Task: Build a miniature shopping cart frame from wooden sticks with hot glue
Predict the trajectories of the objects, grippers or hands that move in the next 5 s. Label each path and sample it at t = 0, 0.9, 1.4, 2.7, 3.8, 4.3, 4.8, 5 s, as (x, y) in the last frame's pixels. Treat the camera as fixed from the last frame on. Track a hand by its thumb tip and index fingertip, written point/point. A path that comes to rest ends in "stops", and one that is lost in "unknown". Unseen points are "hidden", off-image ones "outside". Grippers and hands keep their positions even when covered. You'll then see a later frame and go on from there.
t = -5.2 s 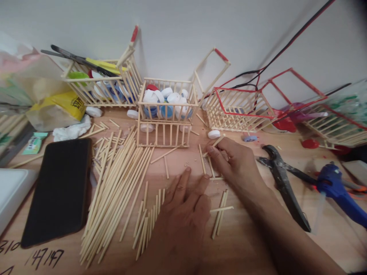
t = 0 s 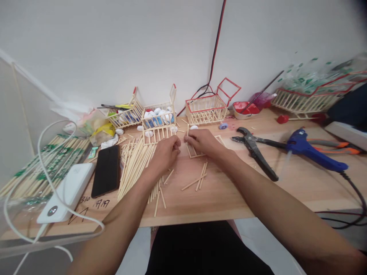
left hand: (176, 151)/(180, 148) (172, 153)/(176, 154) (171, 151)/(174, 157) (181, 144)/(183, 148) (173, 143)/(178, 134) (178, 148)/(180, 145) (179, 152)/(182, 152) (181, 153)/(184, 152)
right hand: (186, 138)/(189, 143) (186, 139)/(188, 144) (186, 137)/(189, 142) (186, 137)/(190, 143) (185, 138)/(189, 142) (182, 144)/(185, 148) (187, 149)/(187, 151) (189, 149)/(190, 152)

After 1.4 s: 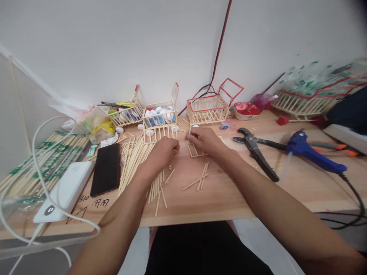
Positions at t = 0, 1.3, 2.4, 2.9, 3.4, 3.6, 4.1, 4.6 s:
left hand: (173, 151)/(176, 156) (183, 144)/(184, 147) (175, 142)/(179, 133) (179, 148)/(182, 144) (180, 152)/(184, 152) (183, 152)/(185, 152) (185, 153)/(186, 153) (186, 152)/(189, 153)
right hand: (188, 137)/(190, 141) (188, 137)/(191, 142) (187, 137)/(191, 141) (184, 144)/(187, 147) (189, 148)/(189, 151) (191, 148)/(191, 151) (192, 150)/(191, 152) (191, 150)/(194, 153)

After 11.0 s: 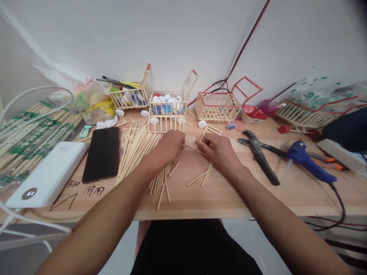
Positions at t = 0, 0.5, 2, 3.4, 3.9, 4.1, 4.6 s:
left hand: (180, 144)/(182, 148) (180, 138)/(181, 138) (178, 131)/(181, 132) (192, 140)/(199, 138) (193, 145)/(197, 144) (194, 145)/(197, 145) (197, 145)/(198, 147)
right hand: (198, 143)/(205, 149) (198, 142)/(205, 149) (198, 142)/(205, 149) (207, 134)/(214, 144) (211, 130)/(213, 140) (210, 130)/(213, 141) (200, 138)/(200, 138)

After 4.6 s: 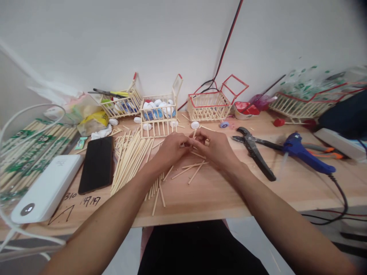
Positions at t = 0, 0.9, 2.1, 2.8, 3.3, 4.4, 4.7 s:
left hand: (190, 147)/(191, 149) (189, 148)/(189, 151) (188, 149)/(189, 152) (188, 149)/(189, 152) (187, 149)/(189, 152) (187, 149)/(189, 150) (182, 145)/(186, 146)
right hand: (191, 141)/(192, 141) (191, 141)/(196, 146) (190, 141)/(197, 147) (191, 141)/(197, 147) (190, 141)/(197, 148) (199, 134)/(198, 134) (208, 128)/(207, 131)

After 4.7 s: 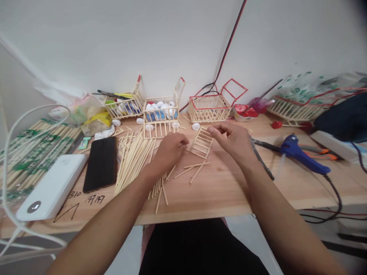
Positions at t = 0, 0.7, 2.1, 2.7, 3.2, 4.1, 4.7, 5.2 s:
short wooden stick: (196, 165) (196, 165) hidden hidden (203, 164) (206, 155) (202, 143) (213, 147)
short wooden stick: (198, 172) (193, 175) (210, 164) (229, 157) (235, 153) (230, 152) (228, 154) (224, 152)
left hand: (184, 146)/(188, 146) (164, 135)/(175, 129) (198, 172)/(193, 172) (195, 168)/(193, 172) (198, 167)/(195, 172) (205, 157)/(207, 162) (201, 147)/(202, 146) (207, 148)/(205, 148)
right hand: (210, 129)/(208, 132) (194, 170)/(190, 171) (211, 157)/(210, 162) (230, 148)/(230, 159) (238, 147)/(229, 155) (231, 150)/(229, 151) (229, 157)/(225, 149) (221, 159)/(217, 154)

